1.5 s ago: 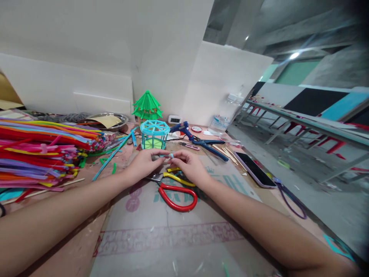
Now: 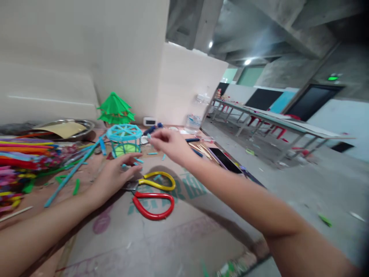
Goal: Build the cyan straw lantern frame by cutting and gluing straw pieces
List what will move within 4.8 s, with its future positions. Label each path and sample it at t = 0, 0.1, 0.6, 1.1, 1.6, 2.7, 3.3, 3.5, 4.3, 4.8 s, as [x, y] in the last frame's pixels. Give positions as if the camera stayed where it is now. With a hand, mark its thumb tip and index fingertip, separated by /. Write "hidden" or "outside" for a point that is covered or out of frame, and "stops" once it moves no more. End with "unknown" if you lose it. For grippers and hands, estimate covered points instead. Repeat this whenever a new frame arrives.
left hand: [142, 165]/[143, 155] [140, 163]/[142, 153] [141, 164]/[142, 151] [140, 162]/[141, 162] [140, 159]/[140, 166] stops
right hand: [149, 142]/[149, 144] [146, 153]/[146, 156] [141, 163]/[143, 161] [137, 162]/[141, 164] [138, 170]/[140, 158] [141, 163]/[141, 167] [140, 164]/[141, 169] stops

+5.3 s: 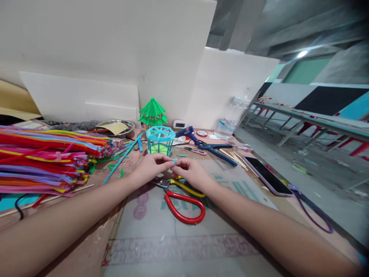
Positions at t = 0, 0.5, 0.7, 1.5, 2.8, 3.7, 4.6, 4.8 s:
bunch of short cyan pipe cleaner pieces: [174, 162] [172, 160] [172, 162] [172, 160] [173, 161] [173, 157] stops
right hand: [171, 168]/[173, 172] [172, 170]/[171, 154] [172, 171]/[170, 155] [172, 172]/[170, 155] [174, 170]/[170, 156] [172, 164]/[171, 167] stops

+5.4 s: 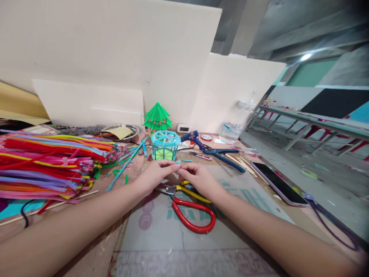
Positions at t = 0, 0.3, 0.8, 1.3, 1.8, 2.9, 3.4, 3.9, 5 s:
scissors with red and yellow handles: [186, 200] [186, 200] [186, 200] [186, 200] [186, 200] [178, 195] [204, 161] hidden [218, 162]
bunch of short cyan pipe cleaner pieces: [178, 163] [178, 163] [178, 163] [179, 163] [180, 163] [179, 152] [169, 144] [172, 151] hidden
left hand: [181, 166]/[180, 168] [181, 167]/[180, 168] [181, 167]/[180, 168] [182, 167]/[181, 168] [184, 169]/[182, 171] [182, 157]/[181, 164] [170, 143]/[169, 150] [170, 158]/[174, 160] [155, 169]/[153, 172]
right hand: [178, 170]/[178, 176] [178, 171]/[177, 176] [178, 171]/[178, 176] [177, 171]/[176, 177] [178, 171]/[180, 178] [194, 207]/[172, 185] [196, 169]/[192, 154] unknown

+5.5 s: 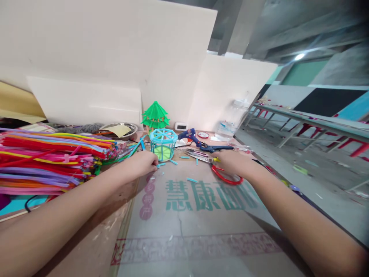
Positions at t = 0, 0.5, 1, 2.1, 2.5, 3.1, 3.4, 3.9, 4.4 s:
left hand: [155, 168]/[155, 169] [155, 168]/[154, 170] [155, 169]/[153, 170] [155, 168]/[153, 170] [155, 168]/[153, 170] [154, 167]/[153, 168] [154, 167]/[153, 168] [174, 165]/[174, 167] [174, 166]/[174, 159]
right hand: [214, 164]/[210, 160] [161, 173]/[176, 188] [211, 197]/[195, 225] [187, 192]/[175, 183] [169, 220]/[147, 228] [147, 210]/[144, 180] [162, 189]/[164, 199] [185, 171]/[187, 175] [195, 164]/[195, 160]

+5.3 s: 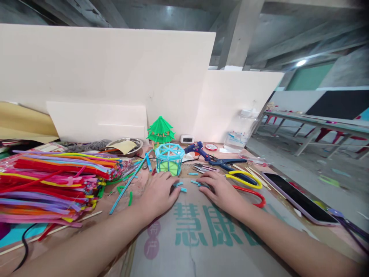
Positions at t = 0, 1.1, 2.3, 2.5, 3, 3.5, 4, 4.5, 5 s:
long cyan pipe cleaner: [129, 182] [129, 182] [145, 139] [165, 171] [171, 180] [160, 179] [213, 151] [202, 139] [217, 132]
left hand: [181, 188]/[180, 183] [174, 187]/[179, 191] [148, 142]/[147, 145] [176, 168]/[173, 173] [180, 179]/[174, 186] [182, 177]/[174, 187] [163, 181]/[161, 185] [169, 183]/[167, 186] [174, 190]/[180, 188]
right hand: [201, 187]/[197, 181] [204, 182]/[199, 175] [207, 176]/[204, 171] [220, 171]/[221, 167] [216, 180]/[217, 173] [211, 177]/[208, 177] [202, 179]/[206, 184] [197, 190]/[200, 194] [195, 191]/[197, 195]

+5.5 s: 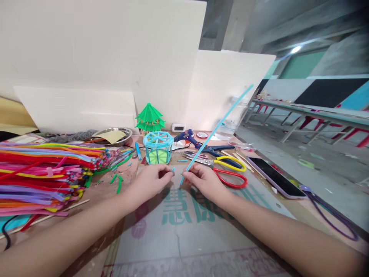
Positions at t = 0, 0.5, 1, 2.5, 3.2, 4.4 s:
long cyan pipe cleaner: [214, 132] [224, 143] [205, 130] [197, 129] [201, 124] [188, 113]
short cyan pipe cleaner piece: hidden [179, 174] [179, 179] [180, 180] [180, 183] [172, 169]
left hand: [172, 172]/[173, 178] [180, 178]/[179, 187] [181, 180]/[179, 189] [183, 185]/[182, 193] [181, 183]/[181, 193] [177, 174]/[175, 183]
right hand: [183, 173]/[183, 177] [180, 175]/[182, 181] [180, 176]/[181, 178] [179, 176]/[186, 178] [179, 178]/[182, 182] [218, 166]/[213, 158]

